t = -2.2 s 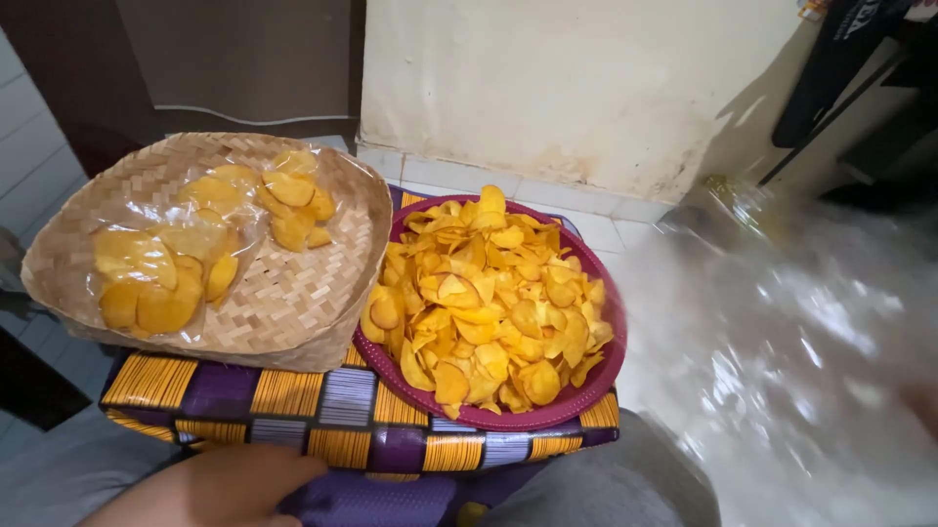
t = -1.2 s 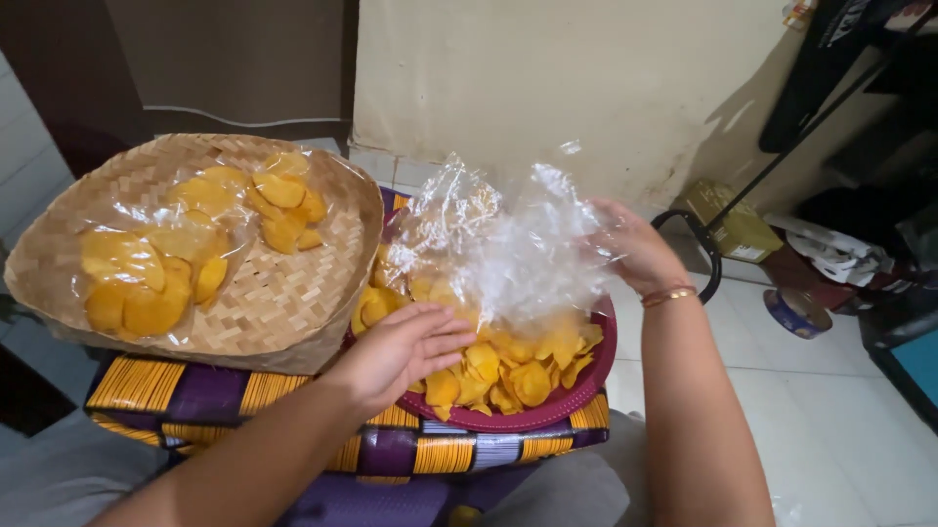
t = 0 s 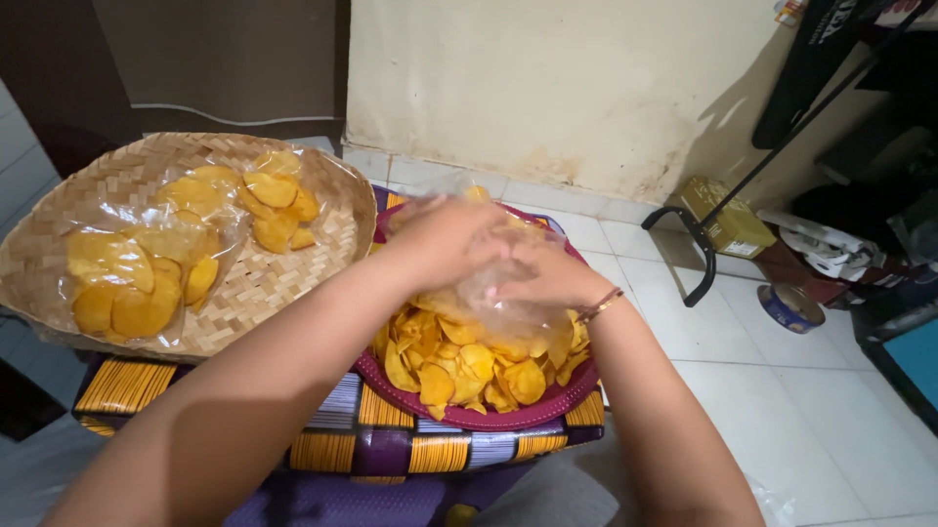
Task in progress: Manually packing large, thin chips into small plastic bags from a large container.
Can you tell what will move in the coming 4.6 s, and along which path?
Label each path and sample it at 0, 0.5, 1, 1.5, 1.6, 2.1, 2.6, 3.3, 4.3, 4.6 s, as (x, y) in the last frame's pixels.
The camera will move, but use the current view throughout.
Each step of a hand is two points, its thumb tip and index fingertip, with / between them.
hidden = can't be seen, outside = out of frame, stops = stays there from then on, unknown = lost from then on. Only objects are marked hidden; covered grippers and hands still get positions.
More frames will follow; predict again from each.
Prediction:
bunch of empty clear plastic bags: (491, 285) (467, 274) (490, 281) (505, 282) (505, 282) (493, 281) stops
small clear plastic bag: hidden hidden hidden (538, 188) (541, 184) (396, 273) (386, 311) (377, 291) (310, 251) (333, 266)
left hand: (499, 254)/(507, 220) (471, 334)/(456, 265) (465, 328)/(480, 241) (492, 335)/(478, 277) (495, 325)/(477, 267) (393, 270)/(404, 233) (372, 341)/(370, 298) (347, 337)/(337, 245) (311, 303)/(268, 221) (327, 323)/(287, 238)
right hand: (485, 291)/(482, 249) (465, 322)/(471, 240) (516, 236)/(493, 220) (552, 201)/(540, 186) (558, 196)/(550, 181) (460, 253)/(410, 249) (401, 327)/(397, 299) (433, 250)/(404, 231) (388, 304)/(401, 320) (392, 296)/(401, 314)

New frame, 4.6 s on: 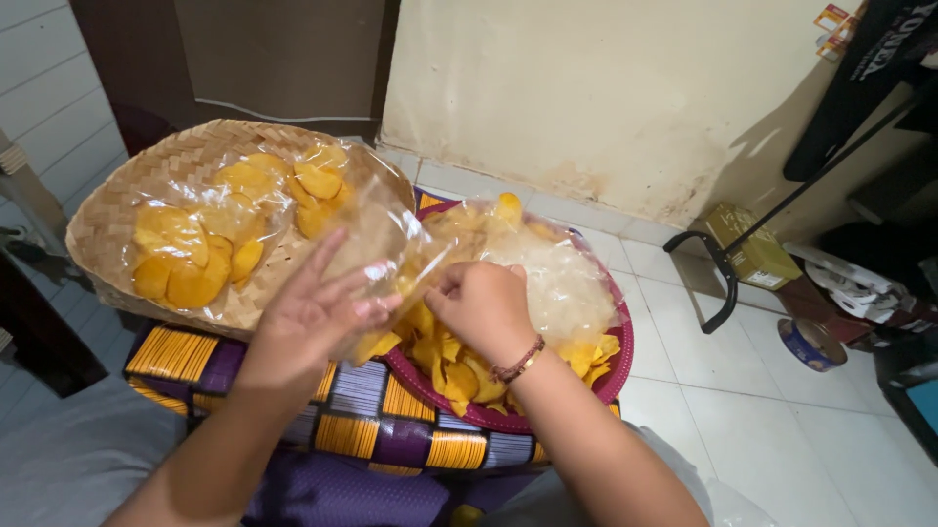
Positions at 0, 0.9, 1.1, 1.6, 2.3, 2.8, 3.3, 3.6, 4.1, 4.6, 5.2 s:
small clear plastic bag: (381, 256) (422, 280) (450, 296) (404, 323) (312, 233) (330, 240) (334, 247) (375, 271) (414, 328) (344, 248) (352, 263)
large oval yellow chip: hidden (500, 248) (472, 280) (393, 332) (271, 285) (294, 290) (300, 294) (335, 313) (386, 355) (329, 304) (342, 311)
narrow yellow chip: hidden hidden hidden hidden hidden hidden hidden (470, 218) (383, 317) (291, 266) (309, 275)
left hand: (372, 309)/(341, 226) (392, 342)/(378, 252) (410, 355)/(397, 265) (413, 365)/(411, 282) (272, 282)/(267, 198) (300, 286)/(326, 237) (311, 289)/(318, 242) (344, 310)/(349, 255) (395, 342)/(409, 283) (317, 279)/(347, 253) (332, 290)/(355, 255)
right hand: (428, 291)/(435, 309) (531, 230)/(541, 256) (499, 255)/(511, 276) (420, 319)/(427, 319) (379, 384)/(384, 374) (383, 365)/(387, 361) (455, 304)/(432, 298) (503, 241)/(496, 230) (426, 318)/(433, 313) (472, 370)/(466, 385) (474, 380)/(462, 383)

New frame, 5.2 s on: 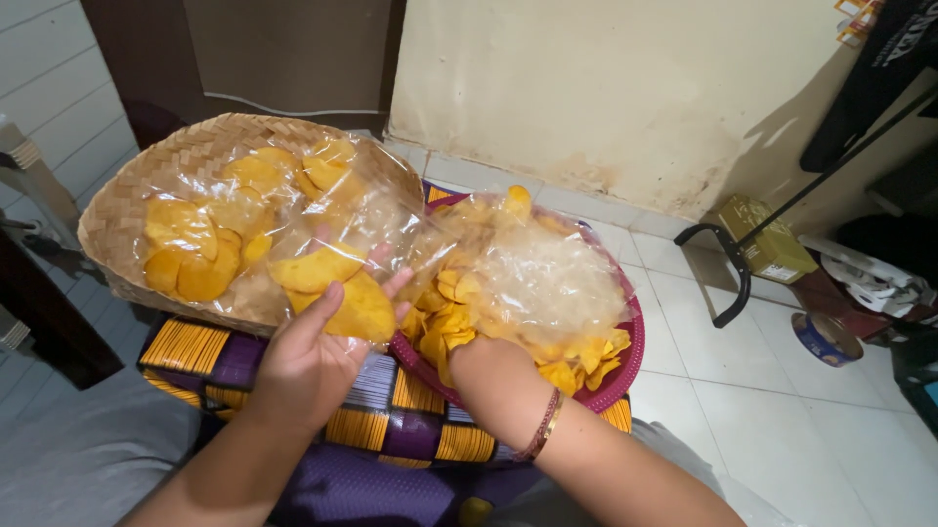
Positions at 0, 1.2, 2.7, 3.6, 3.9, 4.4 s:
small clear plastic bag: (359, 256) (450, 284) (468, 291) (352, 218) (328, 211) (333, 206)
large oval yellow chip: (349, 305) (426, 333) (473, 297) hidden hidden hidden
narrow yellow chip: (317, 268) (406, 295) hidden hidden hidden hidden
left hand: (339, 283)/(362, 248) (421, 319)/(418, 250) (385, 313)/(428, 259) (345, 341)/(333, 323) (337, 340)/(329, 348) (351, 342)/(350, 303)
right hand: (481, 374)/(469, 377) (492, 273)/(483, 282) (516, 285)/(501, 246) (360, 225)/(346, 191) (326, 217)/(318, 189) (360, 199)/(368, 144)

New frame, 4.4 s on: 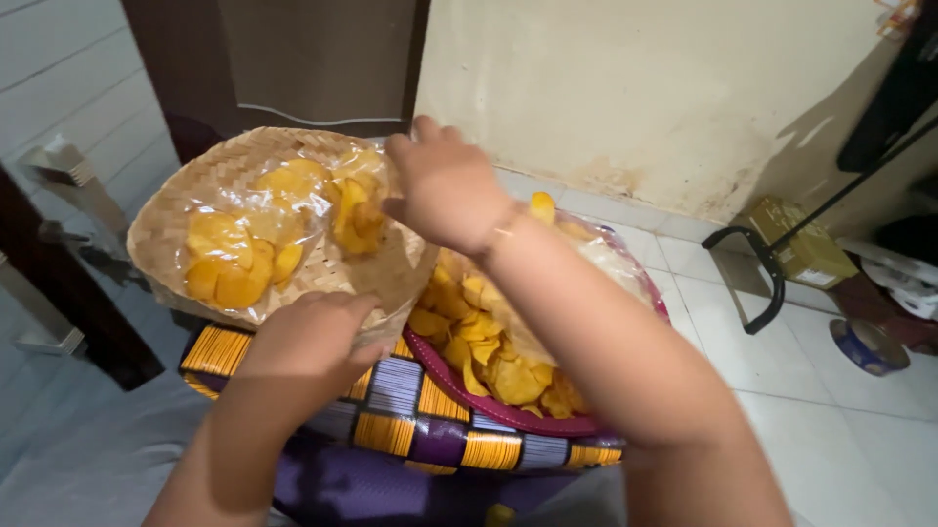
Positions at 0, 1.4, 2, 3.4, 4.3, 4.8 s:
small clear plastic bag: hidden (565, 258) (561, 266) (475, 282) (476, 312) (507, 387)
left hand: (382, 348)/(380, 309) (505, 403)/(524, 362) (510, 404)/(524, 364) (455, 333)/(444, 260) (455, 315)/(448, 261) (502, 382)/(509, 342)
right hand: (390, 208)/(397, 155) (570, 307)/(574, 325) (623, 266)/(616, 272) (564, 329)/(553, 300) (544, 354)/(533, 310) (572, 338)/(543, 321)

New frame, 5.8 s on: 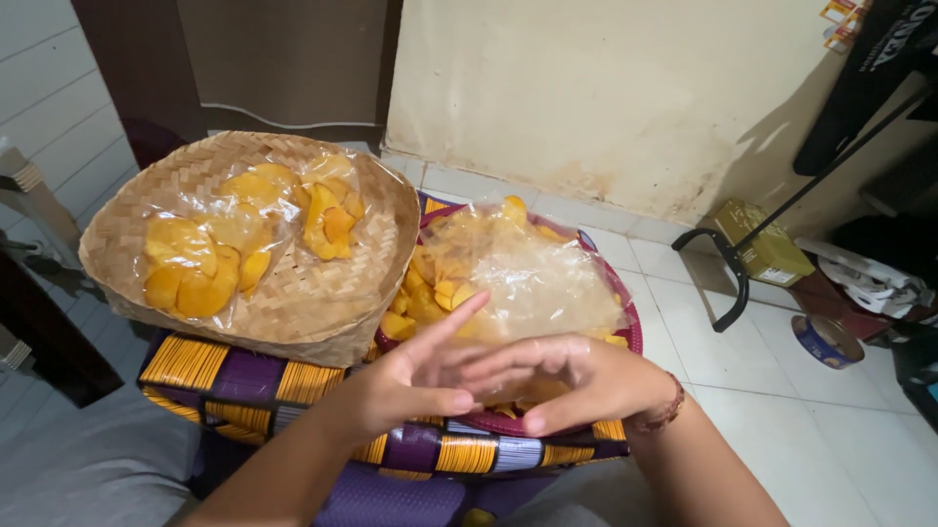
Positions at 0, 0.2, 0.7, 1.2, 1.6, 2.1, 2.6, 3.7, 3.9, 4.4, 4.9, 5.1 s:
small clear plastic bag: (491, 373) (489, 359) (424, 251) (410, 236) (415, 235) (457, 280) (368, 237) (437, 273) (458, 294) (457, 288) (441, 288) (261, 184)
rounded yellow chip: hidden hidden (448, 346) (441, 348) (461, 322) (490, 277) (358, 267) (397, 310) (420, 336) (397, 327) (403, 317) (248, 261)
curled yellow chip: hidden hidden hidden hidden hidden hidden hidden (560, 234) (534, 262) (444, 307) (449, 311) (308, 239)
left hand: (475, 403)/(490, 293) (465, 360)/(479, 289) (391, 293)/(380, 222) (403, 298)/(377, 232) (393, 295)/(375, 225) (435, 321)/(437, 261) (359, 305)/(372, 260) (416, 322)/(428, 288) (444, 346)/(459, 292) (420, 339)/(429, 261) (430, 325)/(428, 262) (296, 268)/(251, 187)
right hand: (526, 427)/(470, 377) (542, 379)/(511, 361) (437, 439)/(426, 389) (439, 418)/(446, 358) (473, 370)/(465, 328) (538, 303)/(508, 275) (516, 325)/(520, 293) (579, 252)/(580, 247) (558, 271)/(562, 265) (562, 276)/(553, 256) (479, 314)/(481, 306) (415, 294)/(401, 274)

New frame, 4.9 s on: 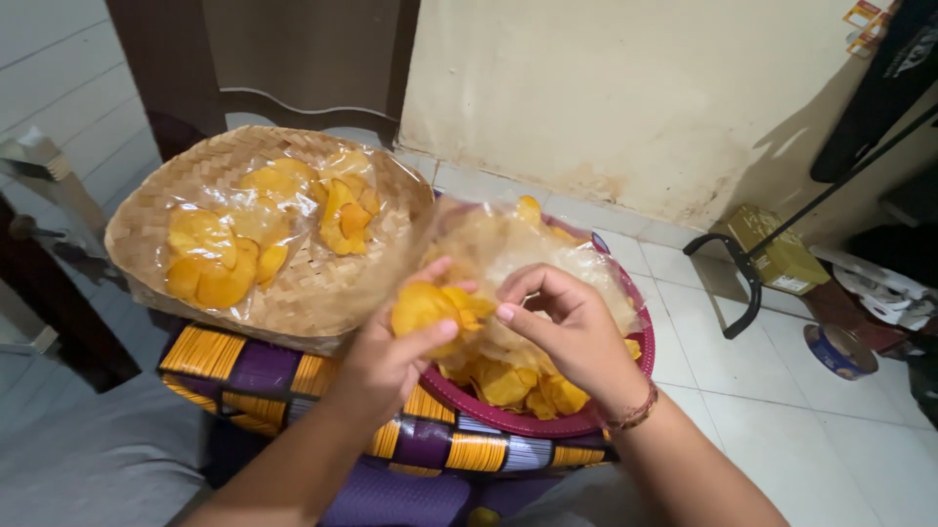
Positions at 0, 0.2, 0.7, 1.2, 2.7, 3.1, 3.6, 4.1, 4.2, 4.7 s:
small clear plastic bag: (462, 285) (293, 179) (271, 161) (203, 169) (294, 177) (374, 230) (467, 320) (463, 293) (460, 292) (489, 303)
rounded yellow chip: (422, 313) (275, 254) (260, 259) (210, 249) (280, 260) (358, 283) (451, 349) (433, 337) (434, 336) (482, 347)
curled yellow chip: (469, 309) (336, 234) (313, 232) (265, 213) (332, 235) (404, 267) (492, 347) (479, 343) (480, 342) (515, 322)
thin yellow chip: hidden hidden hidden hidden hidden (503, 270) (474, 302) (450, 305) (449, 302) (463, 309)
left hand: (450, 322)/(449, 260) (325, 261)/(282, 182) (299, 252)/(259, 178) (254, 237)/(193, 170) (318, 253)/(270, 190) (384, 287)/(357, 230) (473, 353)/(480, 307) (457, 343)/(459, 269) (451, 333)/(450, 268) (418, 329)/(474, 274)
right hand: (499, 312)/(501, 304) (436, 291)/(422, 271) (326, 321)/(313, 302) (379, 175)/(367, 179) (450, 343)/(451, 356) (508, 261)/(500, 255) (471, 273)/(474, 305) (510, 307)/(505, 307) (530, 292)/(514, 298) (538, 306)/(551, 311)

